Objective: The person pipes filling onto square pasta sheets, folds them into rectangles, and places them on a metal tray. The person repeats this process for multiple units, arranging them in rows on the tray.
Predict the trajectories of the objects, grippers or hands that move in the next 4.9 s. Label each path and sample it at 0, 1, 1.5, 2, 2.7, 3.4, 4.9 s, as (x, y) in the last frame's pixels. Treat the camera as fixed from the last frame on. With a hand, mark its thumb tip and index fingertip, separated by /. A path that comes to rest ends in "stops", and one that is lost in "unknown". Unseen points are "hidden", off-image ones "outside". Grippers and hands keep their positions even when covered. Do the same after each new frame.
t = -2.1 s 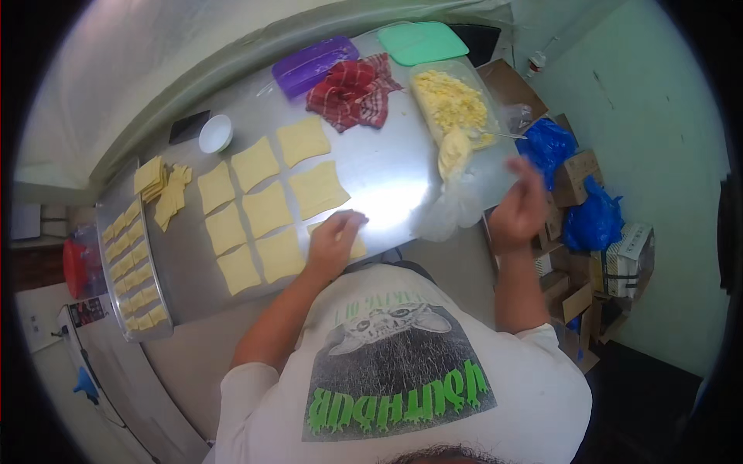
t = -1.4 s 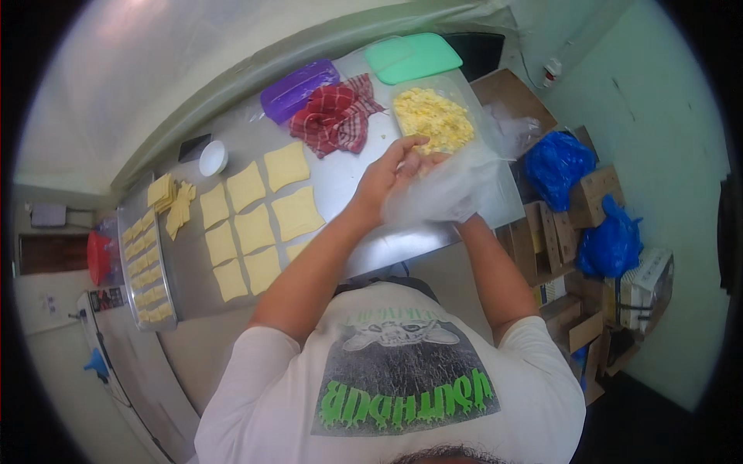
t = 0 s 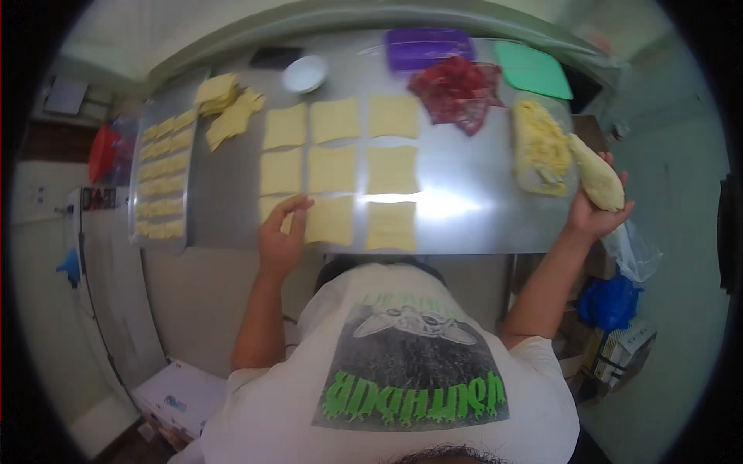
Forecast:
clear piping bag with yellow filling: (600, 181) (313, 219) (311, 220) (314, 221) (317, 220) (303, 168) (318, 124)
left hand: (301, 211)/(303, 200) (227, 213)/(227, 206) stops
right hand: (626, 200)/(618, 171) (358, 201)/(332, 213) (353, 199)/(333, 214) (358, 199)/(338, 214) (364, 200)/(343, 213) (337, 141)/(324, 156) (356, 97)/(339, 112)

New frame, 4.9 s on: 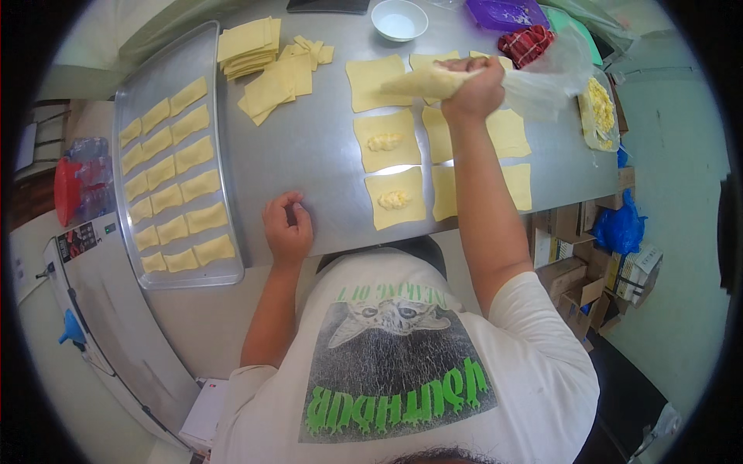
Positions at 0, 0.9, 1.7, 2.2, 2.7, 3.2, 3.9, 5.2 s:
clear piping bag with yellow filling: (443, 80) (431, 69) (460, 69) (479, 74) (484, 73) (483, 70) (552, 73) (481, 61)
left hand: (294, 205)/(294, 195) (295, 206)/(295, 196) (297, 206)/(295, 196) (294, 206)/(292, 196) (292, 206)/(291, 197) (290, 207)/(290, 196) (289, 205)/(288, 195) (277, 207)/(274, 195)
right hand: (493, 57)/(473, 70) (473, 43)/(458, 52) (502, 49)/(490, 57) (519, 53)/(505, 59) (524, 52)/(509, 55) (522, 49)/(509, 50) (592, 79)/(578, 74) (507, 41)/(493, 49)

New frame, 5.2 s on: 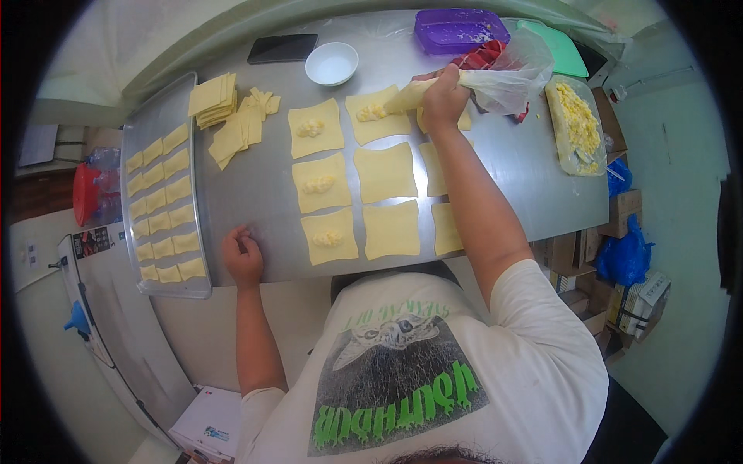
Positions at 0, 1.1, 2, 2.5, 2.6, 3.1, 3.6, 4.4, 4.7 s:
clear piping bag with yellow filling: (423, 92) (423, 91) (467, 95) (470, 93) (476, 92) (480, 92) (496, 111) (415, 162) (418, 162)
right hand: (449, 65)/(435, 77) (449, 65)/(434, 79) (498, 69)/(485, 81) (505, 70)/(483, 79) (512, 72)/(490, 80) (516, 73)/(496, 78) (538, 98)/(526, 102) (452, 132)/(434, 147) (456, 131)/(441, 144)

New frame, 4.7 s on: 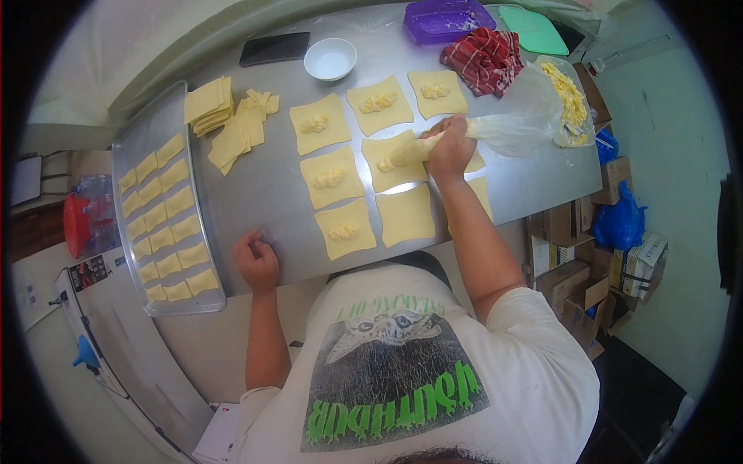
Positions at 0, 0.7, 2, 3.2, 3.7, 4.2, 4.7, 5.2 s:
clear piping bag with yellow filling: (424, 147) (433, 147) (432, 212) (486, 200) (506, 196) (488, 200) stops
right hand: (457, 115)/(444, 128) (465, 115)/(454, 128) (473, 186)/(448, 203) (526, 185)/(506, 192) (526, 182)/(522, 170) (524, 173)/(500, 188) (521, 173)/(502, 190) (526, 171)/(508, 189)

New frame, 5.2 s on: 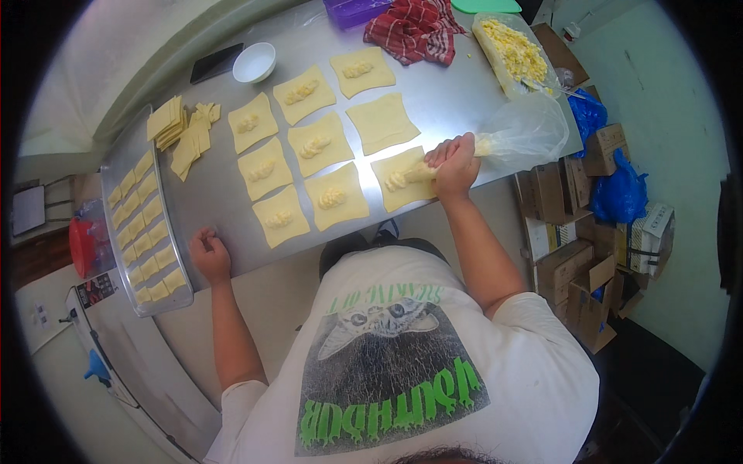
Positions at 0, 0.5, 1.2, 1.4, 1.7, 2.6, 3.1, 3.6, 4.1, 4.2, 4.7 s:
clear piping bag with yellow filling: (432, 169) (448, 163) (394, 107) (389, 109) (401, 110) (411, 107) (540, 37) (525, 102) stops
left hand: (210, 238)/(207, 229) (210, 238)/(208, 230) (213, 238)/(208, 229) (213, 238)/(209, 229) (212, 238)/(209, 229) (211, 238)/(208, 229) (211, 241)/(207, 233) (206, 240)/(201, 232) (372, 181)/(377, 161) (373, 181)/(376, 162) (376, 172)/(377, 166)
right hand: (470, 133)/(452, 155) (488, 127)/(471, 145) (426, 57)/(403, 87) (419, 61)/(397, 93) (431, 62)/(407, 93) (432, 62)/(416, 87) (551, 25)/(527, 23) (507, 151)/(533, 136) (422, 166)/(416, 150) (419, 163)/(412, 150) (411, 154)/(408, 151)

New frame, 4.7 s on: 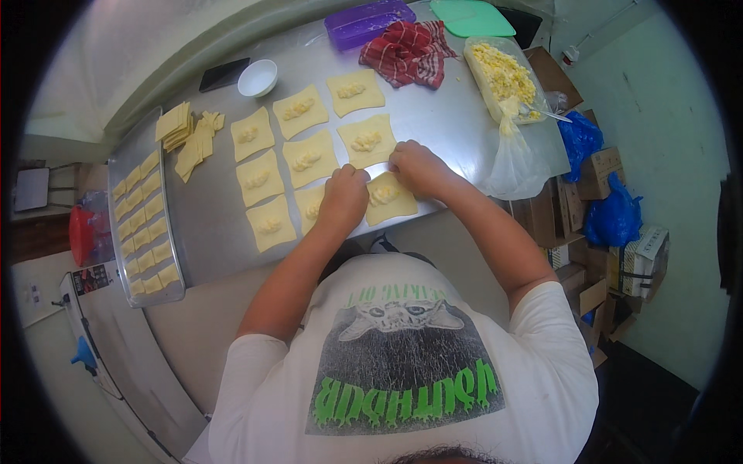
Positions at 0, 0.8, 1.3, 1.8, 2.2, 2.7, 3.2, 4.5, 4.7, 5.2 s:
left hand: (362, 188)/(363, 182) (372, 233)/(378, 219) (374, 246)/(379, 222) (387, 253)/(394, 230) (392, 254)/(392, 230) (401, 243)/(372, 204) (399, 244)/(367, 207) (389, 242)/(369, 203) (378, 232)/(361, 196) (382, 213)/(384, 177)
right hand: (396, 171)/(394, 169) (413, 223)/(405, 213) (413, 237)/(403, 214) (408, 245)/(398, 217) (408, 248)/(400, 216) (402, 237)/(405, 195) (404, 231)/(409, 190) (403, 229)/(406, 192) (406, 217)/(407, 180) (397, 215)/(386, 200)

